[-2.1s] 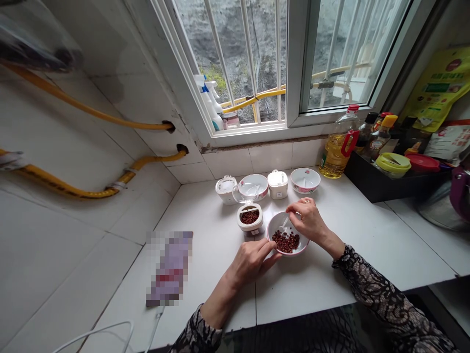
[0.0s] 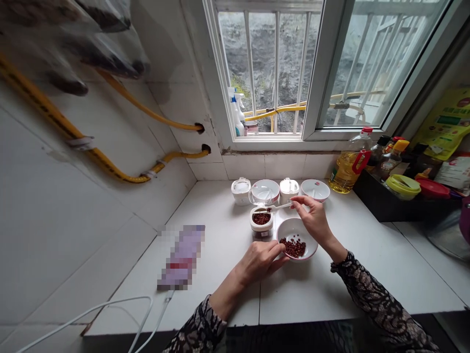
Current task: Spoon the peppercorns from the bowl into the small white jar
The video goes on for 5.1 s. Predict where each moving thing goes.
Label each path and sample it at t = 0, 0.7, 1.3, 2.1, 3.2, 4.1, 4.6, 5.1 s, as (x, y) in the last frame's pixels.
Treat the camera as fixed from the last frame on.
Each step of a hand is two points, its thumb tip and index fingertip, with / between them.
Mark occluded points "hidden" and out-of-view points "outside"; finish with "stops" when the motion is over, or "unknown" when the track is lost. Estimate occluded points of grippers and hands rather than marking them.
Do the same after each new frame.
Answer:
small white plastic spoon: (278, 207) (296, 216) (296, 232) (294, 226) (299, 232) (296, 226) (273, 209) (294, 214)
right hand: (293, 202)/(289, 201) (307, 206)/(302, 205) (303, 218)/(297, 221) (302, 212)/(299, 214) (303, 220)/(299, 225) (304, 212)/(301, 215) (283, 206)/(278, 210) (306, 205)/(303, 205)

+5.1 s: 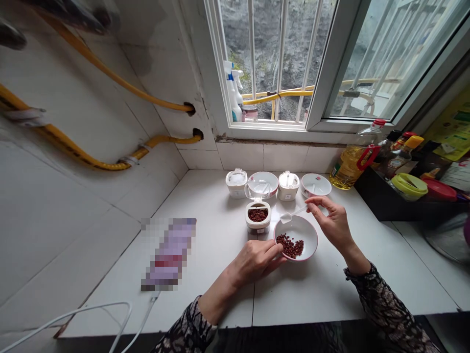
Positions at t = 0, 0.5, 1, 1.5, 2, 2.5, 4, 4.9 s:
small white plastic spoon: (295, 213) (296, 227) (294, 226) (293, 227) (294, 225) (292, 225) (292, 222) (296, 221)
right hand: (308, 203)/(305, 204) (304, 216)/(299, 219) (303, 216)/(299, 218) (301, 216)/(298, 218) (303, 214)/(300, 216) (303, 216)/(299, 217) (303, 211)/(301, 213) (304, 210)/(300, 213)

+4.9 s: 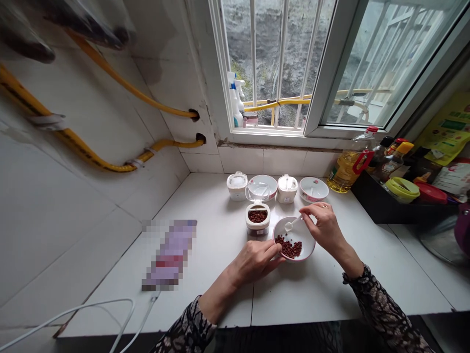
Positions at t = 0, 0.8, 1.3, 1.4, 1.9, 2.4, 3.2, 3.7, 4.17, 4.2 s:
small white plastic spoon: (294, 222) (290, 228) (284, 215) (279, 209) (270, 206) (290, 226) stops
right hand: (302, 211)/(297, 214) (300, 216)/(297, 219) (296, 204)/(293, 206) (291, 199)/(287, 201) (282, 204)/(274, 207) (297, 217)/(292, 220) (299, 217)/(295, 218) (296, 220)/(292, 222) (302, 216)/(299, 218) (302, 216)/(299, 218)

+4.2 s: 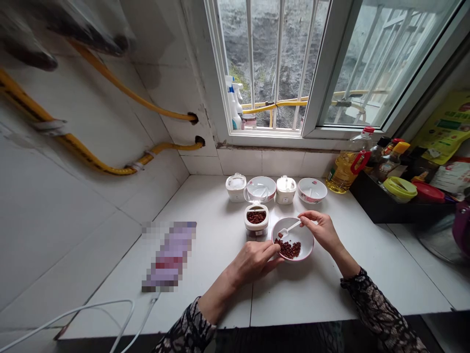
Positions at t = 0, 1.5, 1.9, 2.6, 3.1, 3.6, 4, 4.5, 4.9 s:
small white plastic spoon: (291, 227) (286, 219) (262, 208) (296, 235) (294, 232) (294, 230) (279, 208) (278, 207) (287, 229)
right hand: (300, 216)/(297, 218) (297, 207)/(294, 210) (273, 203)/(266, 205) (303, 222)/(297, 226) (302, 219)/(298, 223) (301, 218)/(299, 221) (288, 199)/(283, 200) (292, 200)/(286, 201) (293, 218)/(289, 221)

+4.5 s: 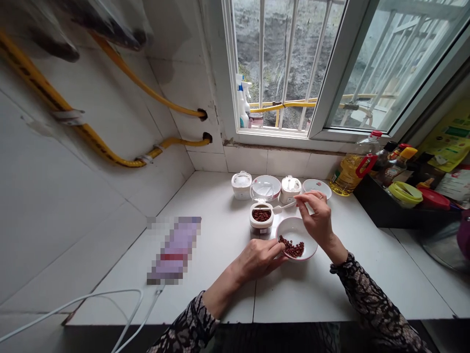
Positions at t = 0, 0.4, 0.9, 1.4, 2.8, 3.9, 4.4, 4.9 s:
small white plastic spoon: (285, 206) (291, 229) (294, 227) (295, 225) (292, 228) (288, 208) (271, 207) (267, 210)
right hand: (299, 200)/(293, 200) (298, 218)/(294, 221) (303, 215)/(299, 216) (303, 213)/(300, 215) (298, 216)/(293, 218) (298, 202)/(295, 203) (287, 209)/(276, 210) (281, 211)/(273, 218)

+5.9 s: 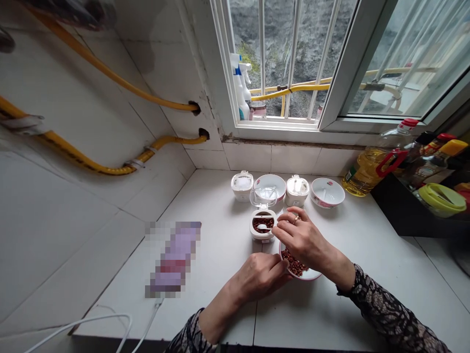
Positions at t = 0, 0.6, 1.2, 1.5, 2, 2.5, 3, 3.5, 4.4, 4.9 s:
small white plastic spoon: (267, 227) (268, 225) (305, 236) (310, 246) (314, 255) (303, 240) (298, 241) (299, 238) (304, 228) (298, 239)
left hand: (291, 272)/(283, 272) (291, 273)/(285, 268) (288, 273)/(287, 266) (285, 268)/(286, 256) (287, 271)/(288, 258) (286, 275)/(289, 265) stops
right hand: (283, 228)/(278, 239) (279, 226)/(272, 231) (308, 221)/(305, 225) (312, 231)/(312, 242) (315, 239)/(317, 251) (312, 230)/(308, 235) (308, 229)/(304, 234) (309, 227)/(306, 232) (319, 221)/(312, 224) (307, 229)/(300, 233)

